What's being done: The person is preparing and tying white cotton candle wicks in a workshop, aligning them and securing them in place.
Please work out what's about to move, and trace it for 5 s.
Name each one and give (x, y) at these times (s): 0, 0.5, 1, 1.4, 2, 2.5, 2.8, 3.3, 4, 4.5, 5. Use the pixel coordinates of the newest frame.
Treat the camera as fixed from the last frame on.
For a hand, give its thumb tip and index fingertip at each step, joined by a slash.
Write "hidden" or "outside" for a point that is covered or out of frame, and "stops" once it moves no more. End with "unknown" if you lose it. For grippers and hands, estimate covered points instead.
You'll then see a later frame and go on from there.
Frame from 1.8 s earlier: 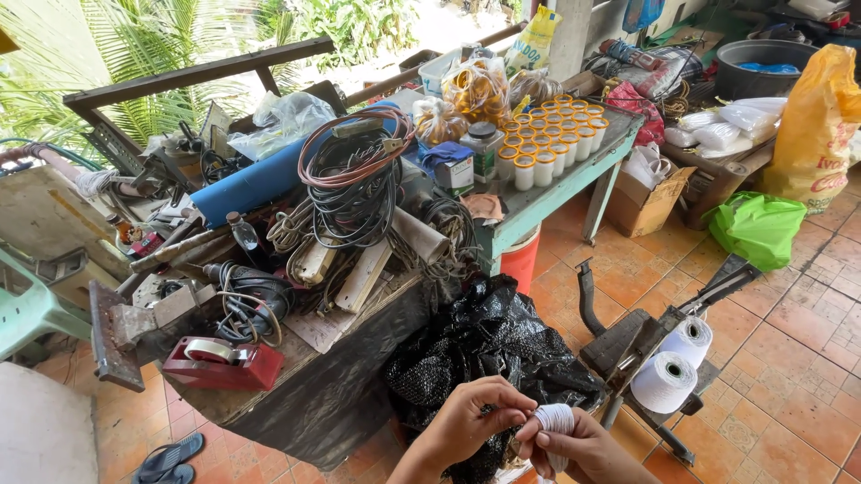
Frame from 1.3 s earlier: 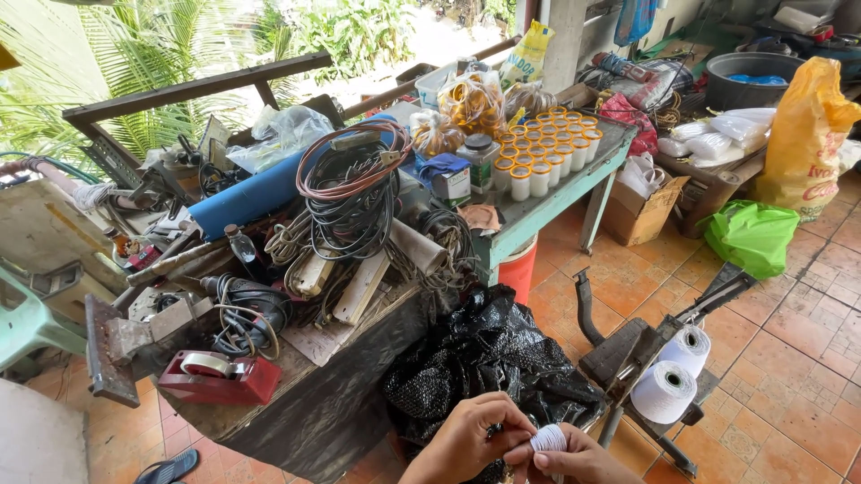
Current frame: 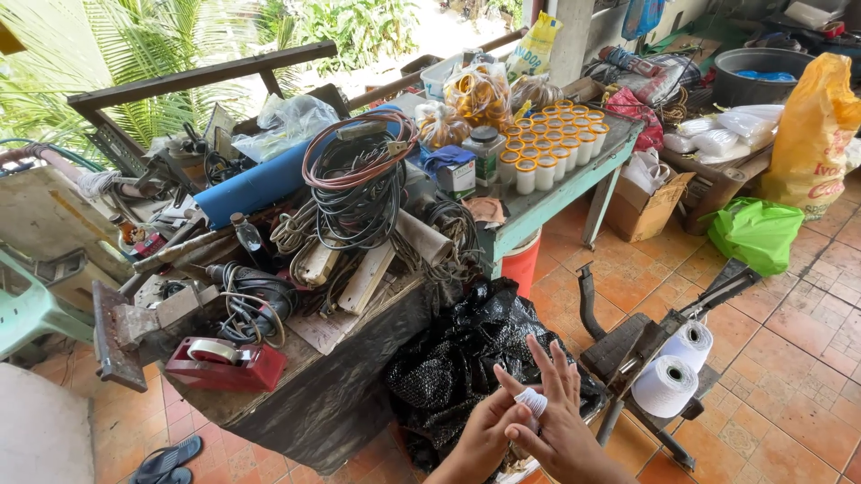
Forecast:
looped bundle of white cotton wicks: (531, 402) (536, 408) (526, 416) (550, 394) (553, 396) (559, 396) (577, 387) (581, 392) (595, 404) (598, 416) (602, 457)
left hand: (523, 402)/(540, 385) (527, 415)/(529, 423) (537, 430)/(537, 441) (533, 408)/(548, 428) (537, 408)/(532, 427) (527, 412)/(522, 423) (515, 400)/(519, 403) (502, 400)/(503, 408) (510, 414)/(515, 419) (497, 412)/(507, 419) (494, 426)/(501, 427)
right hand: (506, 427)/(495, 370) (516, 421)/(499, 369) (507, 441)/(487, 384) (547, 388)/(532, 351) (546, 388)/(543, 349) (557, 382)/(555, 346) (602, 369)/(596, 337) (628, 366)/(621, 340) (658, 377)/(647, 355) (664, 397)/(660, 374) (688, 461)/(698, 440)

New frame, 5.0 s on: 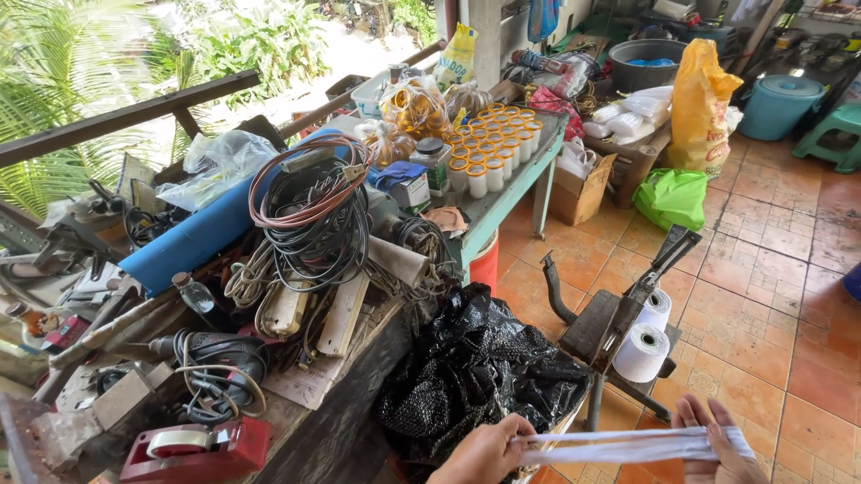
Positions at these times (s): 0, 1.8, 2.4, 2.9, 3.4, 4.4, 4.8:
looped bundle of white cotton wicks: (632, 445) hidden outside outside outside outside outside
left hand: (523, 442)/(529, 441) outside outside outside outside outside outside

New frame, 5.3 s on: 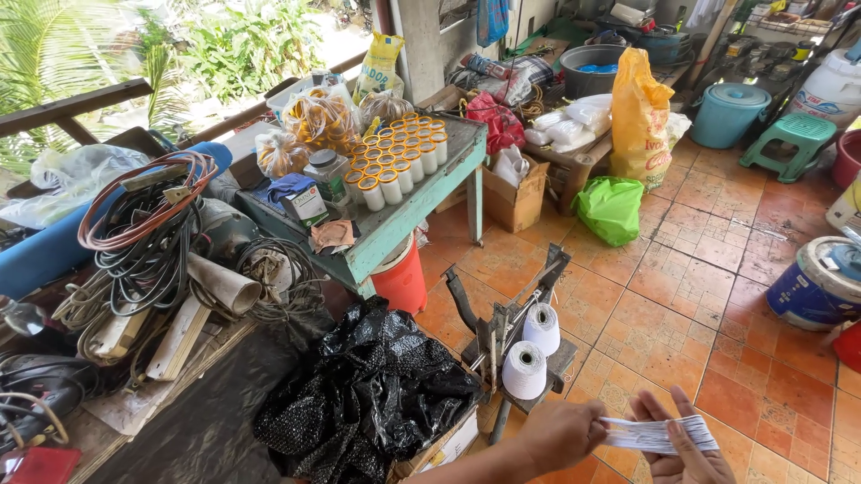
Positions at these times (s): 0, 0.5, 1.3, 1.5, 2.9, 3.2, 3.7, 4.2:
looped bundle of white cotton wicks: (655, 434) outside outside outside outside outside outside outside
left hand: (606, 425)/(600, 425) (669, 444)/(660, 451) outside outside outside outside outside outside
right hand: (668, 430)/(670, 389) outside unknown

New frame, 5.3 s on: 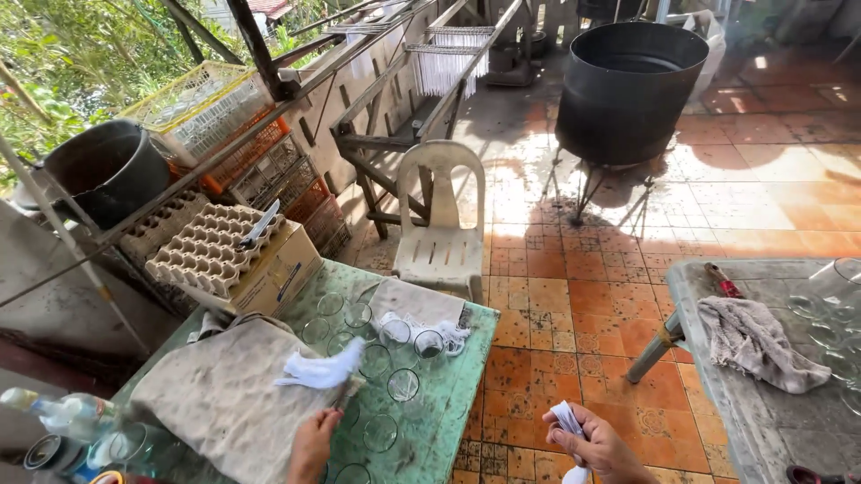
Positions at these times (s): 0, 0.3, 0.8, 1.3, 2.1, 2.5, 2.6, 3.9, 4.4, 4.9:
looped bundle of white cotton wicks: (568, 423) (519, 378) (606, 409) (757, 431) (825, 434) (840, 438) (782, 432) (648, 473) (608, 481) (619, 483)
thin metal rod with white wicks: (344, 390) (363, 321) (503, 355) (543, 359) (598, 362) (615, 372) (650, 386) (683, 401) (662, 417) (678, 398)
left hand: (342, 412)/(347, 414) (414, 361)/(416, 362) (480, 357)/(474, 322) (526, 370)/(522, 359) (586, 366)/(571, 356) (603, 376)/(588, 373) (632, 387)/(621, 391) (687, 441)/(663, 398) (652, 443)/(643, 418) (645, 427)/(627, 415)
right hand: (556, 427)/(545, 419) (504, 389)/(497, 381) (582, 423)/(597, 419) (813, 402)/(796, 364) (833, 426)/(809, 378) (830, 443)/(803, 390) (777, 443)/(746, 389) (603, 452)/(594, 377) (593, 459)/(583, 413) (601, 469)/(597, 451)

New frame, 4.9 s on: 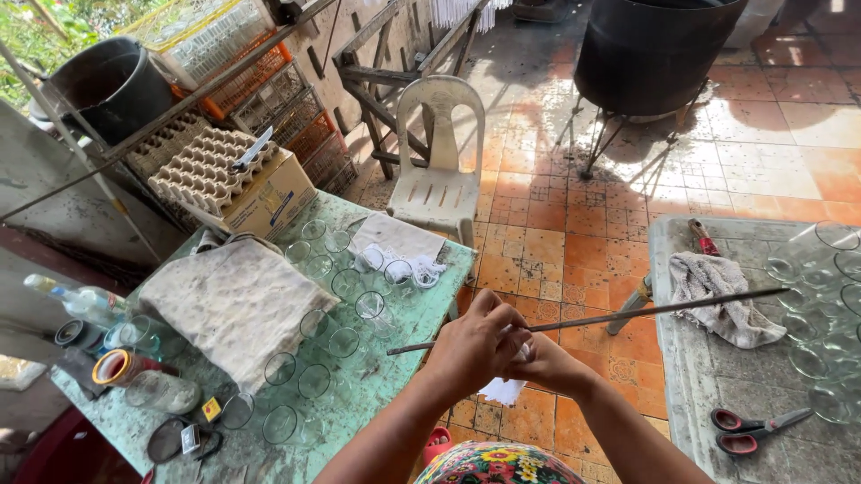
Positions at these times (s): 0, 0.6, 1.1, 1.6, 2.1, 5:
looped bundle of white cotton wicks: (507, 384) (411, 340) (215, 293) (249, 309) (270, 319) hidden
thin metal rod with white wicks: (581, 321) (363, 247) (207, 221) (305, 311) (329, 348) hidden
left hand: (529, 336)/(521, 328) (331, 294)/(330, 285) (193, 251)/(187, 249) (291, 332)/(290, 331) (324, 358)/(323, 353) (559, 52)/(557, 60)
right hand: (502, 375)/(504, 361) (473, 387)/(468, 379) (479, 391)/(469, 383) (492, 377)/(486, 370) (474, 377)/(470, 370) (686, 119)/(684, 133)

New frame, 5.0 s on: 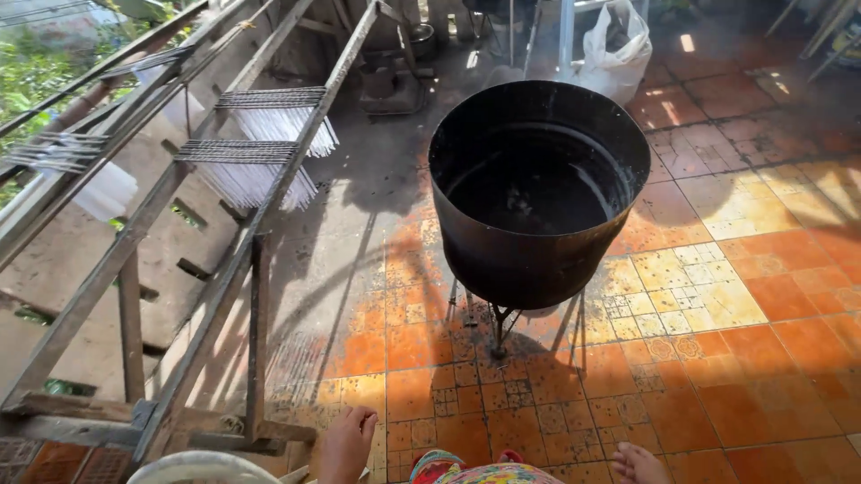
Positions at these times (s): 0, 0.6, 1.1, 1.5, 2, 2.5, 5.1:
left hand: (374, 415)/(375, 421) (416, 234)/(418, 236) (452, 194)/(455, 189) (457, 196)/(457, 198) (460, 190)/(456, 198) (537, 401)/(582, 394) unknown
right hand: (621, 450)/(622, 458) (607, 402)/(606, 417) (578, 375)/(575, 381) (565, 390)/(562, 403) (552, 439)/(549, 440) outside unknown

